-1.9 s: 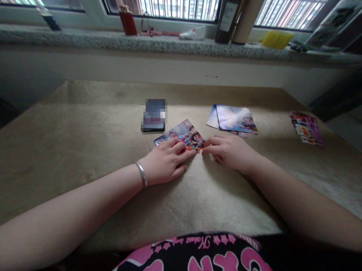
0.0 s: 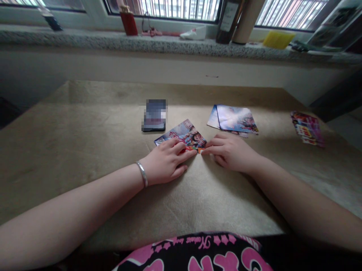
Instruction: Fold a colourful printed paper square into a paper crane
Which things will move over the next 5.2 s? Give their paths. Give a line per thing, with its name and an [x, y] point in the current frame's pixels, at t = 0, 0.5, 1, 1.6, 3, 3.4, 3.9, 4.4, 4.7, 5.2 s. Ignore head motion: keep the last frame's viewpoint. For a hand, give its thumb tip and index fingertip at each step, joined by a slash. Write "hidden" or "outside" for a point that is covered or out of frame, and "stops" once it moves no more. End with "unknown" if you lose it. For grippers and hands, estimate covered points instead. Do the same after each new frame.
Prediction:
left hand: [188, 167]/[196, 153] [187, 166]/[192, 155] [187, 165]/[193, 154] [182, 163]/[192, 157] [179, 161]/[182, 162] [177, 162]/[179, 165] [171, 169]/[175, 168] [172, 166]/[170, 168] [182, 162]/[182, 152] [184, 151]/[183, 152]
right hand: [214, 154]/[202, 155] [210, 156]/[196, 155] [208, 155]/[192, 155] [209, 156]/[195, 157] [212, 156]/[198, 158] [212, 157]/[198, 159] [213, 157]/[200, 159] [215, 157]/[201, 159] [209, 156]/[203, 156] [203, 153]/[202, 154]

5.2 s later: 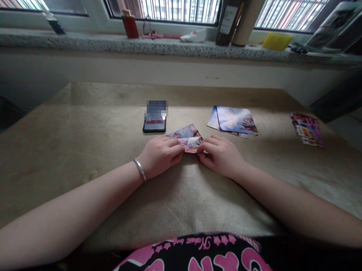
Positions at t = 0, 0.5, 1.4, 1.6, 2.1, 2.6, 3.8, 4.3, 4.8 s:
left hand: [182, 152]/[182, 152] [190, 153]/[189, 154] [185, 150]/[183, 152] [183, 149]/[180, 151] [179, 148]/[177, 148] [173, 145]/[171, 147] [183, 152]/[182, 152] [177, 146]/[178, 147] [177, 148]/[178, 149]
right hand: [201, 153]/[199, 155] [195, 154]/[198, 157] [202, 154]/[202, 157] [204, 153]/[204, 157] [208, 152]/[208, 156] [212, 152]/[211, 155] [210, 151]/[209, 152] [218, 148]/[217, 149] [222, 145]/[221, 146]

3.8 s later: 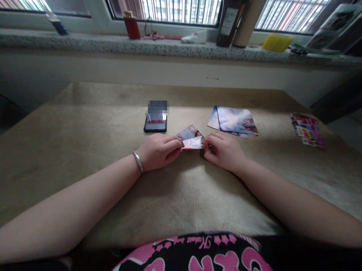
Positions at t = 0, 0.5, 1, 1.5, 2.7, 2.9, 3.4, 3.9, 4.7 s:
colourful printed folded paper: [190, 139] [188, 138] [187, 137] [189, 142] [194, 146] [196, 146] [193, 144] [192, 144] [195, 145]
left hand: [181, 150]/[181, 150] [175, 145]/[176, 146] [175, 146]/[176, 148] [181, 155]/[183, 155] [178, 147]/[182, 151] [178, 147]/[185, 144] [182, 155]/[185, 153] [178, 151]/[183, 147] [178, 153]/[185, 147]
right hand: [208, 150]/[206, 151] [215, 148]/[215, 148] [220, 144]/[218, 145] [219, 137]/[217, 139] [204, 157]/[197, 156] [202, 158]/[194, 152] [201, 158]/[195, 150] [207, 158]/[199, 154] [205, 161]/[199, 161]

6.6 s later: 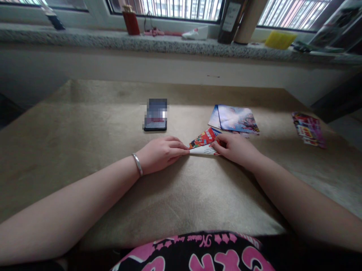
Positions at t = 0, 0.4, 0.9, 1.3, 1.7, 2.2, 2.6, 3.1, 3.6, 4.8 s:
left hand: [183, 155]/[191, 154] [183, 154]/[190, 153] [183, 155]/[190, 153] [178, 159]/[187, 156] [174, 158]/[181, 157] [177, 156]/[183, 156] [180, 156]/[184, 155] [179, 155]/[183, 156] [176, 155]/[181, 158] [177, 156]/[184, 156]
right hand: [213, 145]/[220, 150] [214, 144]/[220, 145] [201, 148]/[202, 147] [190, 152]/[195, 150] [190, 151]/[191, 151] [192, 148]/[193, 150] [193, 149]/[193, 148] [193, 154]/[188, 156] [192, 154]/[187, 155] [190, 150]/[193, 150]

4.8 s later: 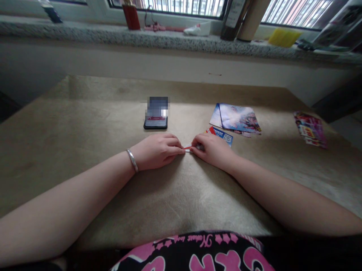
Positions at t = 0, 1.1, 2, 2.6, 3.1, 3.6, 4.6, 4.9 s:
colourful printed folded paper: [208, 140] [208, 140] [207, 139] [206, 139] [205, 138] [199, 136] stops
right hand: [191, 149]/[194, 149] [193, 150]/[187, 153] [191, 153]/[185, 154] [191, 154]/[183, 154] [196, 153]/[190, 155] [196, 152]/[186, 153] [208, 151]/[197, 151] [209, 150]/[200, 151]

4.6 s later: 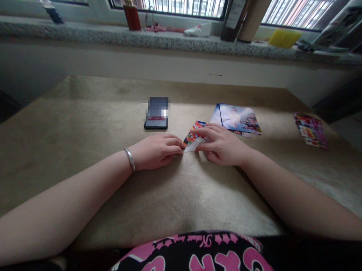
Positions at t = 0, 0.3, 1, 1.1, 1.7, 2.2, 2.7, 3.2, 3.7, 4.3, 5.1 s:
left hand: [174, 154]/[184, 156] [174, 155]/[183, 156] [173, 155]/[182, 157] [173, 155]/[182, 157] [173, 156]/[176, 159] [173, 158]/[173, 161] [172, 157]/[176, 159] [175, 157]/[179, 157] [172, 157]/[173, 160] [173, 156]/[170, 161] [177, 159]/[187, 144]
right hand: [208, 151]/[197, 151] [209, 150]/[200, 151] [220, 145]/[209, 149] [221, 145]/[209, 149] [224, 143]/[217, 150] [225, 143]/[218, 150] [219, 145]/[213, 149] [209, 151]/[198, 152] [219, 147]/[212, 153] [222, 145]/[218, 150] [205, 142]/[199, 135]

